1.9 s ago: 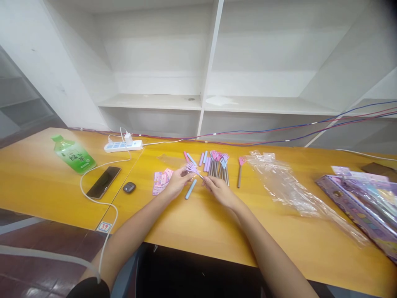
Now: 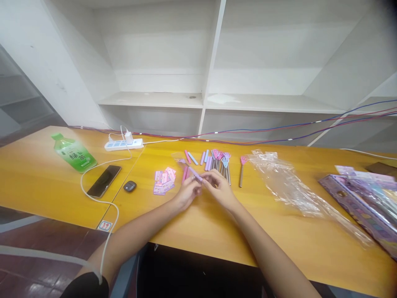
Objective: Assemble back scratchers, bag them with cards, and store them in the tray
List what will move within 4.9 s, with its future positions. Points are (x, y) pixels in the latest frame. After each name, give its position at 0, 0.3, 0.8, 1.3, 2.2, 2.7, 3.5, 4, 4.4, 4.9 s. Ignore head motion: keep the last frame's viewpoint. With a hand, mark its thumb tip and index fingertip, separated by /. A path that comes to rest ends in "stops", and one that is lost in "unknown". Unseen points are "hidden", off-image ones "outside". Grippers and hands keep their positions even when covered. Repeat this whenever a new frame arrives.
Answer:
purple back scratcher: (191, 170) (191, 170) (190, 169) (195, 167) (200, 164) (198, 161) (202, 162) (204, 162) (204, 163) (217, 180)
clear plastic bag: (187, 167) (188, 167) (188, 168) (193, 165) (198, 160) (196, 154) (200, 157) (203, 157) (202, 158) (218, 173)
left hand: (203, 185)/(203, 180) (203, 186)/(204, 180) (194, 170)/(197, 175) (203, 180)/(201, 180) (205, 187)/(208, 182) unknown
right hand: (202, 180)/(200, 178) (202, 179)/(202, 179) (200, 184)/(199, 184) (199, 182)/(199, 184) (202, 182)/(207, 175) (199, 184)/(207, 191) (204, 180)/(204, 188) (204, 181)/(202, 190) (205, 180)/(203, 191) (221, 166)/(215, 171)

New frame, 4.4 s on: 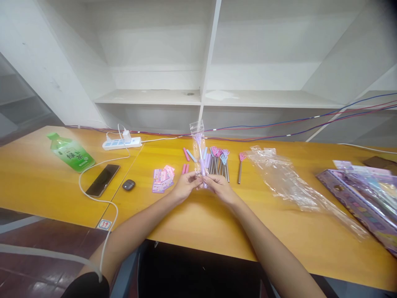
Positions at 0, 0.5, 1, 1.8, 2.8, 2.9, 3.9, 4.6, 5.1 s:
purple back scratcher: (202, 161) (215, 177) (210, 185) (207, 188) (203, 194) (200, 199) (198, 207) (193, 212) (193, 214)
clear plastic bag: (200, 156) (216, 170) (209, 179) (207, 181) (201, 189) (198, 195) (195, 203) (189, 208) (190, 211)
small pink card: hidden hidden hidden hidden (193, 166) (196, 168) (200, 175) (197, 174) (203, 169)
left hand: (204, 179)/(206, 177) (211, 192)/(212, 191) (196, 176)/(199, 174) (173, 175)/(174, 171) (195, 166)/(196, 169) (197, 168)/(199, 169) unknown
right hand: (203, 177)/(201, 188) (219, 163)/(213, 168) (209, 167)/(208, 175) (204, 171)/(207, 180) (196, 180)/(198, 181) (194, 185)/(196, 184) (204, 175)/(202, 172) (202, 178)/(199, 177) (205, 174)/(205, 179)

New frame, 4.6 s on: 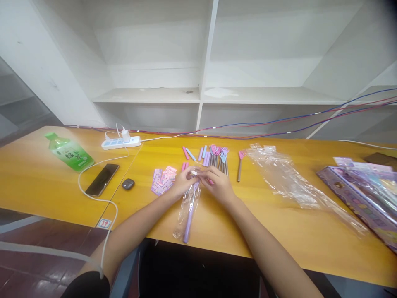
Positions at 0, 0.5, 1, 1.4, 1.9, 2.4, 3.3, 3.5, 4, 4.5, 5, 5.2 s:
purple back scratcher: (192, 210) (192, 213) (193, 217) stops
small pink card: (196, 173) (202, 168) (206, 166) (204, 166) (205, 166) (203, 169) (199, 173) (198, 171) (198, 174) (197, 174) (200, 176) (201, 175)
left hand: (203, 178)/(202, 169) (205, 181)/(205, 169) (203, 187)/(201, 160) (201, 181)/(204, 164) (194, 174)/(204, 165) (191, 172)/(202, 164) (190, 171)/(200, 163) (189, 171)/(199, 161) (189, 171)/(200, 162) (189, 172)/(200, 162) (198, 177)/(201, 160) (204, 178)/(204, 169)
right hand: (201, 177)/(198, 176) (204, 173)/(205, 178) (208, 167)/(209, 167) (208, 165)/(210, 167) (207, 167)/(209, 167) (206, 169)/(206, 166) (207, 171)/(202, 169) (207, 172)/(203, 169) (206, 174)/(199, 168) (204, 175)/(197, 170) (206, 170)/(204, 165) (208, 168)/(204, 166)

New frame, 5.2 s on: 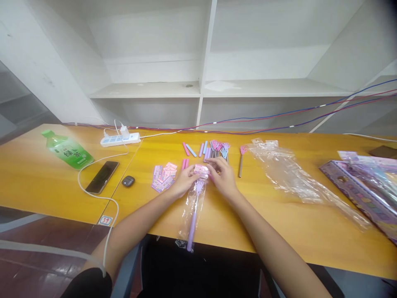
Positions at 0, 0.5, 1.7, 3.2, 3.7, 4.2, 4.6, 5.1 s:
purple back scratcher: (195, 214) (194, 213) (193, 217) (200, 200) (364, 176) hidden hidden hidden
clear plastic bag: (192, 209) (191, 209) (191, 212) (198, 196) (357, 171) hidden hidden hidden
small pink card: (201, 171) (197, 168) (197, 172) (187, 162) (317, 141) hidden hidden hidden
left hand: (204, 175)/(204, 165) (200, 171)/(201, 169) (199, 167)/(197, 171) (184, 161)/(186, 162) (193, 165)/(200, 170) (197, 169)/(202, 175) (201, 173)/(202, 179) (208, 185)/(209, 191)
right hand: (208, 164)/(204, 162) (204, 170)/(198, 169) (200, 172)/(198, 170) (194, 195)/(199, 185) (347, 180)/(344, 177) (376, 176)/(381, 173) (274, 153)/(271, 154) (238, 162)/(243, 169)

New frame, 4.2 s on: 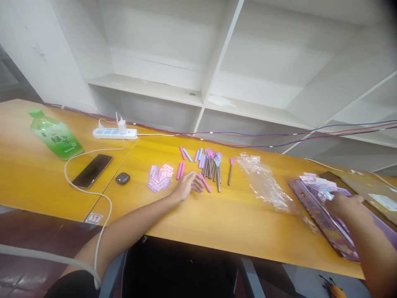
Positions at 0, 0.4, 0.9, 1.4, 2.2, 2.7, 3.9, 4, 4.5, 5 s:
pink handle grip: (205, 183) (205, 183) (205, 183) (206, 181) (198, 182) (184, 168) (183, 172) (183, 173) (185, 175) (182, 170)
telescopic metal rod with pink claw: (231, 171) (231, 171) (231, 171) (232, 169) (231, 175) (228, 168) (215, 177) (215, 177) (215, 179) (217, 174)
left hand: (197, 173)/(200, 180) (199, 177)/(200, 183) (205, 189)/(205, 195) (207, 193)/(214, 189) (192, 185)/(196, 183) (181, 170)/(185, 169) (180, 172)/(183, 173) (180, 173)/(184, 174) (180, 176)/(185, 175) (178, 168)/(176, 174)
right hand: (326, 194)/(329, 192) (259, 167)/(256, 168) (229, 171)/(232, 178) (228, 173)/(231, 178) (232, 173)/(226, 176) (227, 170)/(222, 168) (212, 178)/(206, 175) (212, 178)/(207, 176) (213, 180)/(205, 179) (220, 175)/(218, 175)

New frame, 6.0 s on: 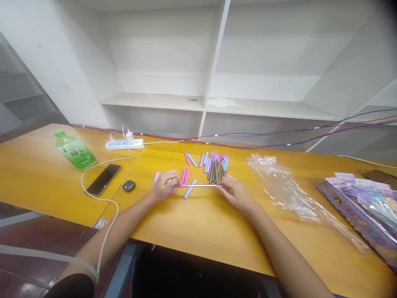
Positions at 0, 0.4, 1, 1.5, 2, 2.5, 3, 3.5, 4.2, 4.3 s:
pink handle grip: (179, 186) (178, 187) (181, 191) (183, 193) hidden hidden hidden (137, 186) (162, 188) (191, 194)
telescopic metal rod with pink claw: (212, 185) (211, 188) (207, 193) (205, 194) (205, 187) (213, 177) (229, 194) (241, 198) (220, 187) (213, 191)
left hand: (177, 177)/(180, 185) (176, 178)/(180, 186) (183, 184)/(185, 190) (186, 185)/(187, 191) (196, 188)/(191, 186) (170, 174)/(165, 175) (150, 185)/(145, 185) (140, 186)/(131, 190) (170, 192)/(169, 191) (189, 197)/(185, 194)
right hand: (219, 186)/(218, 189) (213, 189)/(211, 192) (203, 193)/(202, 196) (202, 194)/(202, 197) (203, 187)/(207, 188) (244, 182)/(246, 185) (293, 200)/(303, 207) (324, 201)/(325, 203) (265, 183)/(266, 187) (235, 184)/(237, 188)

